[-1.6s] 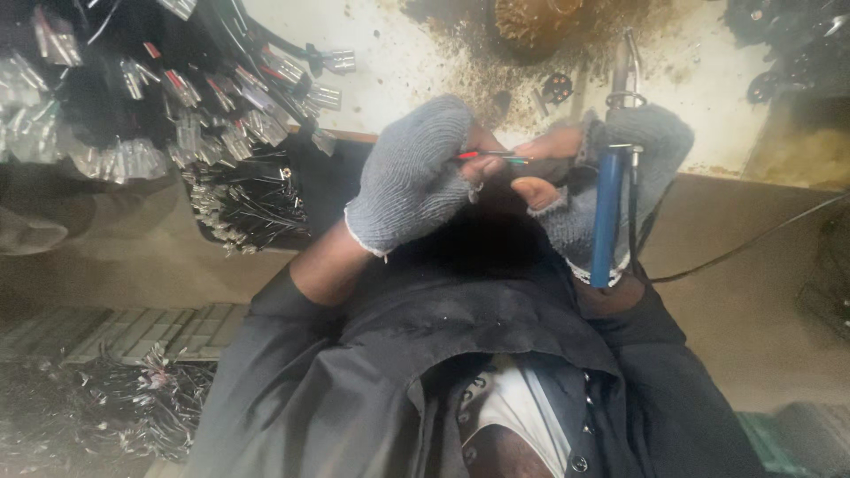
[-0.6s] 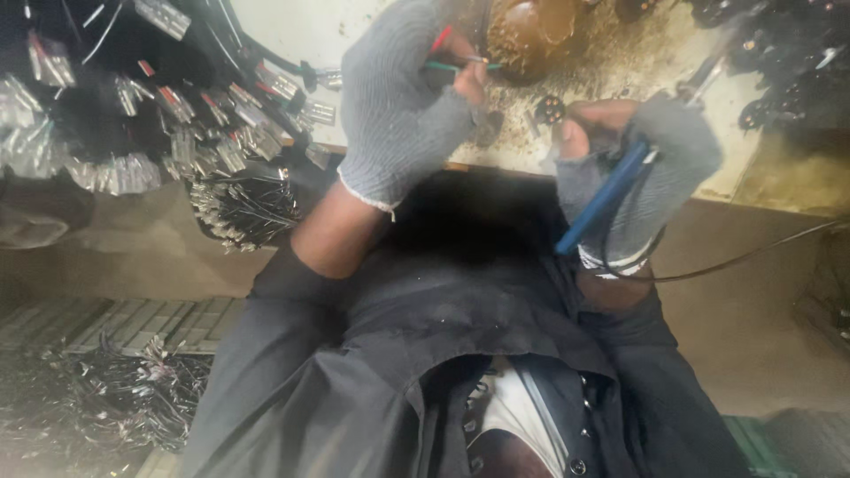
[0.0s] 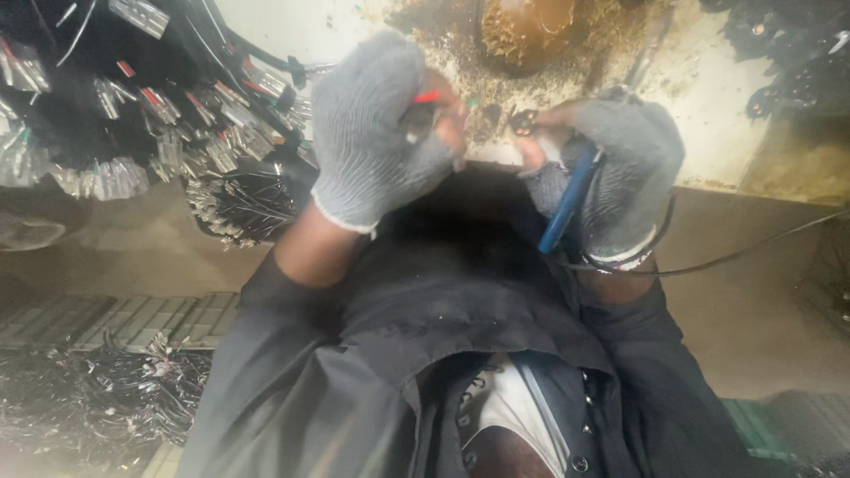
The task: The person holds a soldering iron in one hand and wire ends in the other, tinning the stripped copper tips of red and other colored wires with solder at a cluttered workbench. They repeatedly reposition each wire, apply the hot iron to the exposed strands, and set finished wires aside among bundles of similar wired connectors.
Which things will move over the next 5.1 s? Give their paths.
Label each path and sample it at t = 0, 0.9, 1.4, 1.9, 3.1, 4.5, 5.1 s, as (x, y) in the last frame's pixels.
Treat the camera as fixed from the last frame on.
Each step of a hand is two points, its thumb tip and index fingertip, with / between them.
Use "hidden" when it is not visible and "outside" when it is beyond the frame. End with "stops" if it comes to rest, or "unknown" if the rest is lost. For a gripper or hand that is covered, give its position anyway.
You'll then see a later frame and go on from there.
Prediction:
blue-handled soldering iron: (596, 139) (596, 188) (578, 207) (562, 214) (548, 220) (598, 159) (604, 158)
cable with red and green wires: (425, 102) (483, 146) (492, 159) (497, 161) (497, 161) (498, 157) (496, 153)
left hand: (461, 116)/(444, 105) (487, 156)/(483, 132) (490, 161)/(484, 144) (488, 170)/(487, 145) (495, 169)/(484, 147) (498, 156)/(492, 132) (495, 151)/(479, 141)
right hand: (517, 143)/(546, 125) (547, 227)/(578, 177) (541, 206)/(563, 184) (540, 213)/(545, 191) (541, 225)/(539, 223) (530, 143)/(531, 135) (504, 161)/(521, 156)

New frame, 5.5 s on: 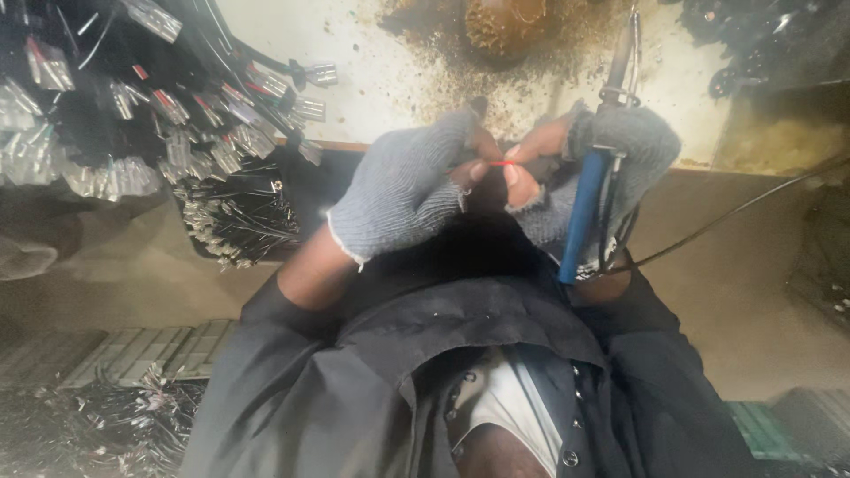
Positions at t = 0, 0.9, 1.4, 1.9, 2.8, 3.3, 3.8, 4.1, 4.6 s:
blue-handled soldering iron: (600, 149) (651, 121) (621, 126) (608, 143) (546, 137) (543, 141) (539, 211) (543, 211) (523, 213)
cable with red and green wires: (491, 163) (419, 53) (424, 48) (438, 171) (470, 131) (471, 127) stops
left hand: (484, 170)/(485, 151) (456, 58)/(437, 58) (461, 42)/(443, 40) (467, 187)/(451, 176) (471, 137)/(454, 131) (467, 132)/(462, 133) (467, 134)/(462, 121) (473, 132)/(464, 127) (475, 133)/(466, 127)
right hand: (492, 164)/(510, 157) (550, 113)/(575, 113) (534, 117)/(545, 121) (505, 144)/(536, 109) (478, 137)/(499, 114) (488, 133)/(498, 107) (506, 206)/(516, 179) (521, 192)/(526, 188) (516, 207)/(513, 212)

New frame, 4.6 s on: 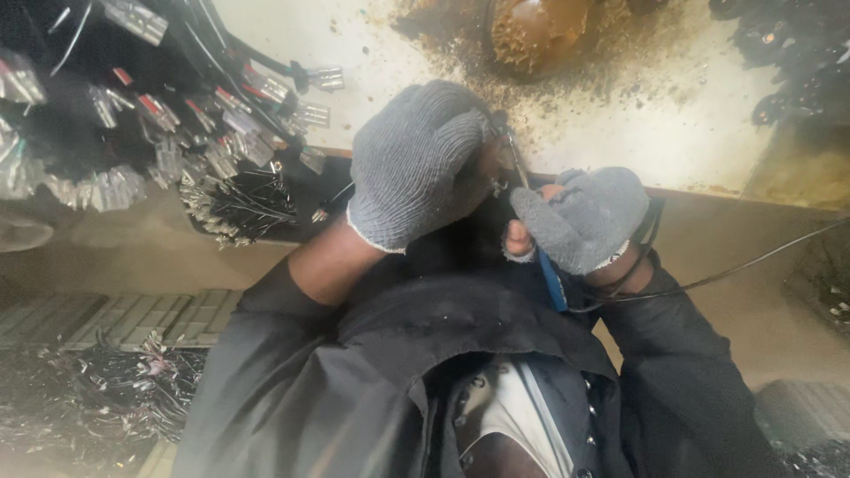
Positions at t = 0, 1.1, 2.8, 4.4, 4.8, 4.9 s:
blue-handled soldering iron: (535, 220) (566, 219) (624, 171) (629, 103) stops
left hand: (493, 143)/(484, 138) (495, 137)/(485, 132) (713, 269)/(727, 202) outside outside outside
right hand: (528, 214)/(525, 217) (539, 198)/(542, 190) (535, 151)/(547, 119) (572, 100)/(605, 82) (565, 110)/(619, 66) (562, 110)/(605, 75)

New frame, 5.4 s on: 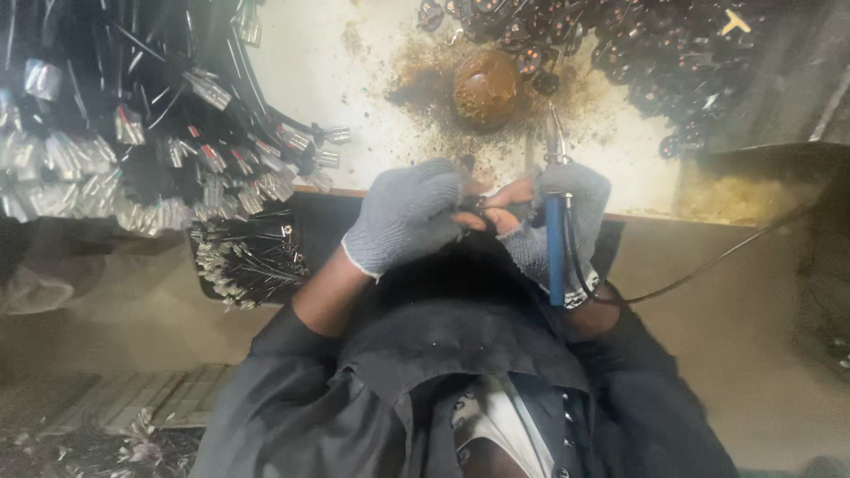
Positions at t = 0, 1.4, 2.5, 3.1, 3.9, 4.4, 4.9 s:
blue-handled soldering iron: (554, 203) (563, 208) (519, 246) (519, 243) (516, 244) (516, 244) (540, 244)
small round black contact disc: (478, 207) (479, 169) (475, 171) (477, 170) (470, 163) (474, 172) (467, 164)
left hand: (478, 232)/(480, 193) (475, 187)/(476, 176) (470, 178)/(472, 148) (474, 178)/(473, 157) (470, 165)/(465, 153) (471, 174)/(464, 163) (467, 173)/(462, 160)
right hand: (496, 210)/(500, 208) (509, 207)/(518, 190) (491, 241)/(494, 237) (491, 238)/(497, 240) (488, 237)/(496, 223) (492, 239)/(500, 239) (511, 240)/(518, 221)

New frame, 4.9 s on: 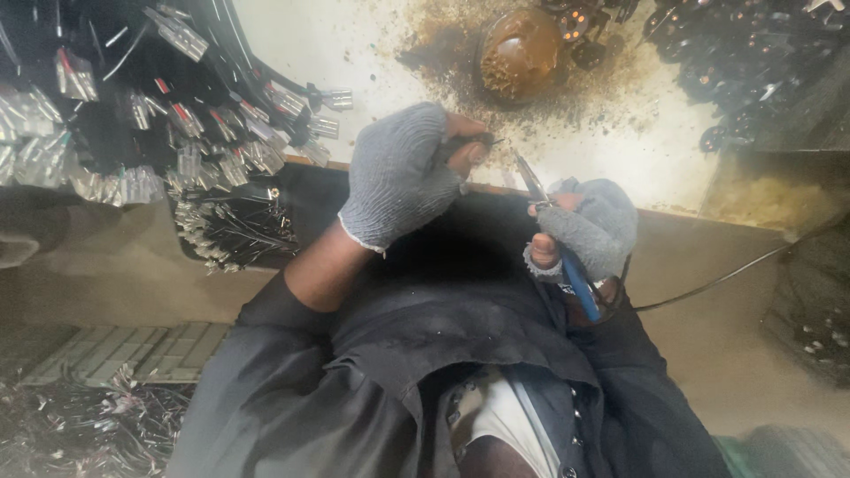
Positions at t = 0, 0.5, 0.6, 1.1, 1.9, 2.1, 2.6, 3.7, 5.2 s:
blue-handled soldering iron: (558, 236) (575, 229) (576, 224) (596, 198) (565, 162) (564, 166) (591, 180) (608, 223) (593, 191)
small round black contact disc: (485, 141) (495, 181) (494, 175) (494, 168) (493, 157) (497, 156) stops
cable with red and green wires: hidden hidden hidden hidden hidden hidden (292, 225) (485, 222) (478, 205)
left hand: (482, 150)/(479, 135) (478, 187)/(480, 175) (477, 183)/(478, 173) (484, 169)/(501, 156) (107, 22)/outside (176, 31)/outside (276, 161)/(264, 202) (472, 236)/(462, 223) (489, 209)/(486, 195)
right hand: (527, 231)/(534, 208) (546, 216)/(543, 196) (546, 214)/(545, 195) (574, 213)/(569, 169) (496, 148)/(529, 140) (495, 151)/(524, 152) (512, 172)/(540, 153) (514, 219)/(521, 211) (508, 194)/(525, 188)

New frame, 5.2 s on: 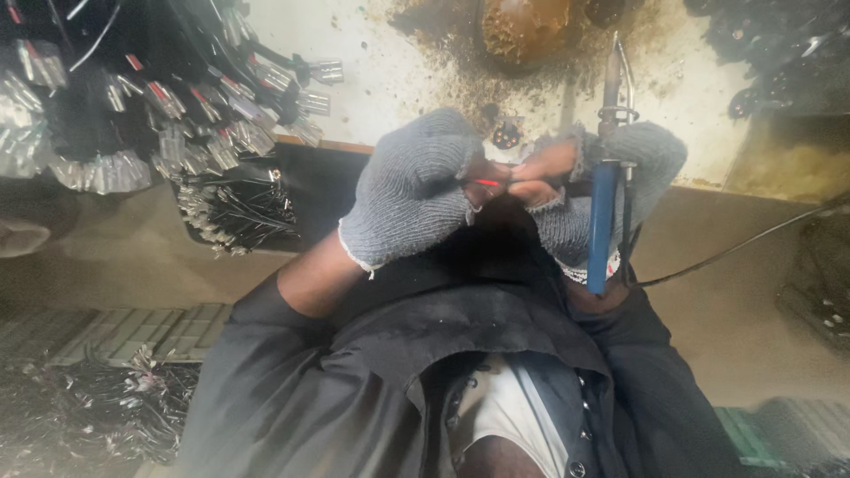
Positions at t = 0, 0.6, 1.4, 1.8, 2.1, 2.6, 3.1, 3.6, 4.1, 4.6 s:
blue-handled soldering iron: (608, 163) (610, 161) (603, 151) (571, 154) (580, 164) (571, 224) (558, 224) (555, 227) (566, 232) (552, 228)
cable with red and green wires: (483, 182) (476, 173) (447, 37) (436, 57) (471, 160) (488, 151) stops
left hand: (495, 187)/(491, 172) (485, 189)/(481, 161) (480, 48)/(449, 39) (473, 71)/(450, 60) (474, 158)/(468, 149) (482, 160)/(483, 144) (478, 162)/(473, 145) stops
right hand: (516, 169)/(534, 162) (517, 165)/(534, 161) (529, 132)/(541, 136) (507, 152)/(530, 135) (508, 175)/(529, 132) (533, 217)/(548, 189) (531, 218)/(539, 203) (534, 217)/(542, 197) (538, 221)/(546, 200) (525, 216)/(535, 195)

